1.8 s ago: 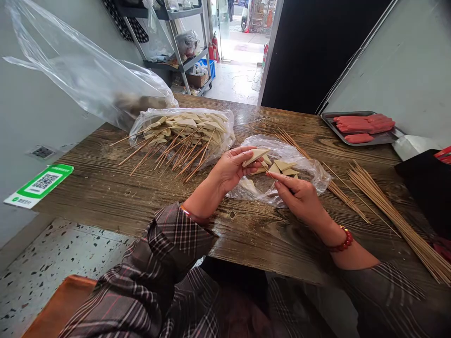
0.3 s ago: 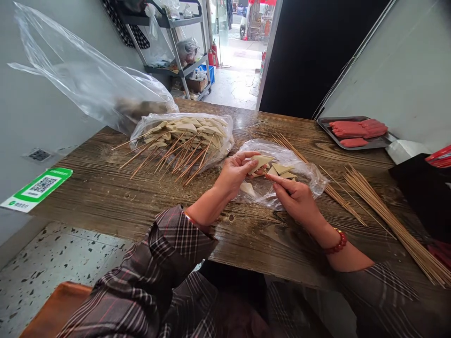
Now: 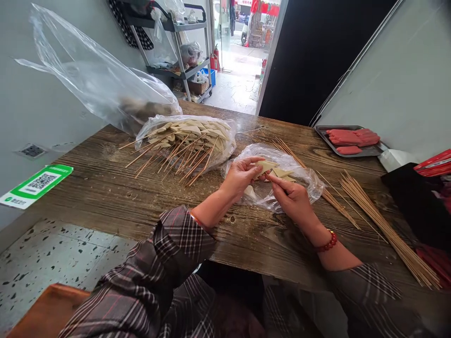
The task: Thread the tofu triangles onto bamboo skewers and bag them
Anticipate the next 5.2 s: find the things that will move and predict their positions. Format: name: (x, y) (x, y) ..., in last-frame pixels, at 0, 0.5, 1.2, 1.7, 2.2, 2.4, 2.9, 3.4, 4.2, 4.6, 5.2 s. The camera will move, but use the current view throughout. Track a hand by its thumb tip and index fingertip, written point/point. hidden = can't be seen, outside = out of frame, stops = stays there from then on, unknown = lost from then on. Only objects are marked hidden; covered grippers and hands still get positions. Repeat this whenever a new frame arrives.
bamboo skewer: (269, 177) (266, 175) (266, 176) (265, 174) (296, 164) (291, 165) (285, 168) (268, 181) stops
tofu triangle: (266, 166) (261, 163) (266, 168) (270, 171) (295, 158) (290, 159) (283, 163) (265, 176) (264, 176) stops
tofu triangle: hidden hidden hidden hidden hidden (256, 167) (255, 161) (246, 149) (248, 151) (253, 153) (256, 157)
left hand: (268, 166)/(266, 160) (261, 157)/(269, 162) (268, 164)/(274, 171) (271, 165)/(276, 171) (255, 167)/(259, 165) (254, 167)/(257, 163) (257, 163)/(255, 164) (243, 148)/(248, 150) (248, 150)/(251, 151) (254, 152)/(255, 153) (255, 151)/(260, 154)
right hand: (272, 186)/(264, 176) (267, 184)/(259, 175) (267, 181)/(260, 179) (267, 180)/(261, 183) (296, 166)/(288, 167) (291, 168)/(283, 169) (286, 172)/(278, 173) (270, 186)/(264, 186) stops

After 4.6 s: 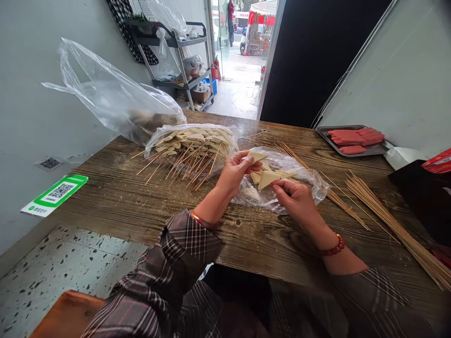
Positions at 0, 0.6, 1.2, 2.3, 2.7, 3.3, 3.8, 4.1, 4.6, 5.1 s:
bamboo skewer: (272, 182) (269, 183) (271, 182) (269, 181) (278, 176) (293, 169) (317, 159) (315, 161) (309, 163) (284, 177)
tofu triangle: (268, 177) (266, 179) (268, 177) (269, 176) (278, 172) (292, 164) (317, 155) (316, 156) (309, 158) (284, 172)
tofu triangle: (256, 156) (259, 160) (265, 166) (267, 165) (275, 160) (287, 152) (315, 142) (313, 143) (306, 145) (275, 163)
tofu triangle: hidden hidden hidden hidden hidden hidden hidden (265, 184) (268, 186) (255, 158)
left hand: (257, 155)/(258, 156) (257, 154)/(262, 157) (266, 161)/(271, 163) (269, 162)/(270, 164) (261, 167)/(261, 166) (258, 184)/(261, 178) (265, 181)/(254, 178) (264, 184)/(264, 181) (267, 193)/(270, 186) (255, 161)/(253, 152)

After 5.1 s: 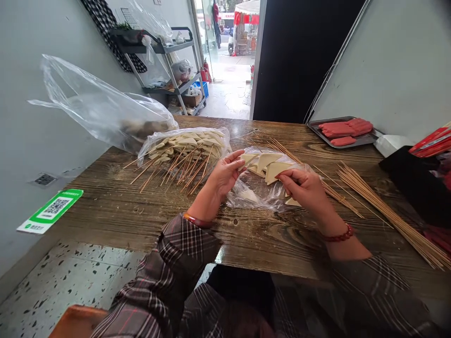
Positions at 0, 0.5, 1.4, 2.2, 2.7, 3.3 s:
bamboo skewer: (276, 175) (271, 182) (271, 183) (269, 182) stops
tofu triangle: (276, 170) (270, 179) (270, 179) (268, 179) (266, 181) (265, 180)
tofu triangle: (266, 161) (260, 171) stops
left hand: (247, 161)/(245, 153) (238, 155)/(237, 151) (240, 154)/(237, 150) (246, 157)/(243, 150) (239, 149)/(245, 151) (242, 152)/(248, 155)
right hand: (280, 177)/(275, 181) (275, 186)/(272, 190) (275, 186)/(273, 191) (272, 186)/(268, 189) (270, 187)/(267, 191) (269, 188)/(267, 192)

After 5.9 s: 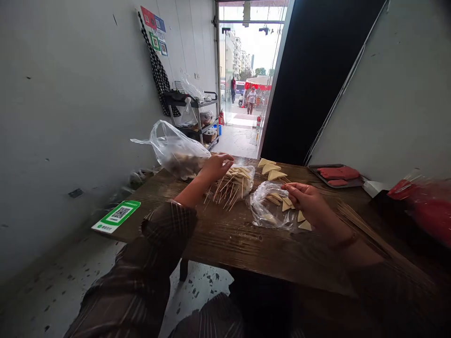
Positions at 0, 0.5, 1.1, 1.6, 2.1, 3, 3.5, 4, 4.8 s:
bamboo skewer: (280, 183) (252, 188) (236, 180) (238, 180) hidden hidden hidden hidden hidden
tofu triangle: (276, 175) (247, 181) (236, 176) (232, 175) hidden hidden hidden hidden hidden
tofu triangle: (270, 168) (242, 177) (235, 172) (232, 172) hidden hidden hidden hidden hidden
tofu triangle: (266, 162) (238, 173) (233, 169) (231, 168) hidden hidden hidden hidden hidden
plastic bag of tofu skewers: (231, 179) (231, 179) (228, 174) (226, 175) (223, 178) (228, 184) (228, 184) (224, 179) (222, 178)
left hand: (232, 163)/(234, 162) (226, 168)/(232, 164) (231, 163)/(232, 162) (227, 168)/(229, 162) (232, 189)/(248, 183) (216, 175)/(219, 169) (212, 172)/(212, 170) (204, 151)/(205, 153) (202, 167)/(201, 159)
right hand: (286, 186)/(281, 190) (254, 187)/(254, 193) (235, 179)/(236, 184) (240, 174)/(240, 174) (251, 173)/(254, 175) (250, 172)/(253, 179) (248, 177)/(246, 173) (250, 154)/(245, 155) (279, 177)/(276, 171)

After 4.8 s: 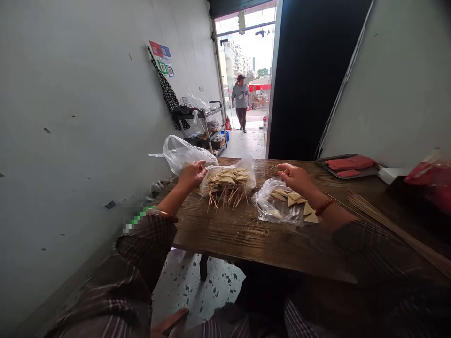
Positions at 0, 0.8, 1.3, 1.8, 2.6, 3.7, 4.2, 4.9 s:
bamboo skewer: hidden hidden (332, 193) (316, 178) (297, 191) (297, 191) (298, 190) (287, 193)
left hand: (207, 171)/(206, 163) (298, 197)/(296, 196) (287, 186)/(285, 187) (283, 191)/(285, 190) (269, 187)/(272, 186) (277, 193)/(276, 194) (282, 199)/(281, 197) (280, 188)/(280, 185)
right hand: (279, 172)/(277, 168) (344, 199)/(339, 196) (338, 194)/(338, 196) (320, 181)/(314, 178) (300, 192)/(295, 192) (298, 192)/(294, 192) (301, 191)/(296, 191) (295, 202)/(285, 195)

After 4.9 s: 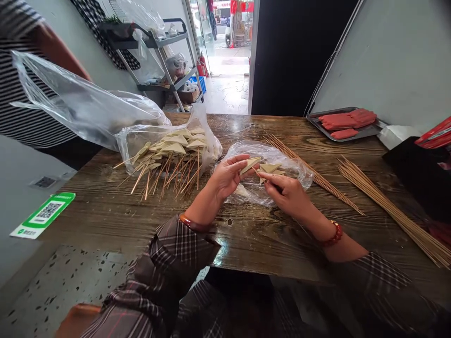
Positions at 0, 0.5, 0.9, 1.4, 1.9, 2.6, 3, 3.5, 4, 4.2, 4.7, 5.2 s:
tofu triangle: (249, 164) (249, 165) (250, 165) (250, 165) (249, 166) (254, 167) (258, 168) (260, 168) (254, 165) (254, 165) (251, 163) hidden
left hand: (248, 163)/(248, 158) (248, 163)/(250, 159) (250, 163)/(250, 159) (250, 163)/(251, 159) (248, 163)/(250, 160) (255, 166)/(255, 161) (259, 167)/(258, 162) (258, 164)/(264, 165) (254, 161)/(259, 166) (256, 163)/(262, 169) (255, 161)/(260, 166) (257, 165)/(259, 163)
right hand: (267, 184)/(254, 175) (267, 185)/(255, 173) (268, 185)/(255, 173) (269, 186)/(255, 175) (268, 186)/(255, 175) (267, 183)/(256, 176) (265, 182)/(257, 179) (265, 182)/(259, 180) (262, 184)/(257, 184) (262, 183)/(258, 184) (261, 181)/(254, 180) unknown

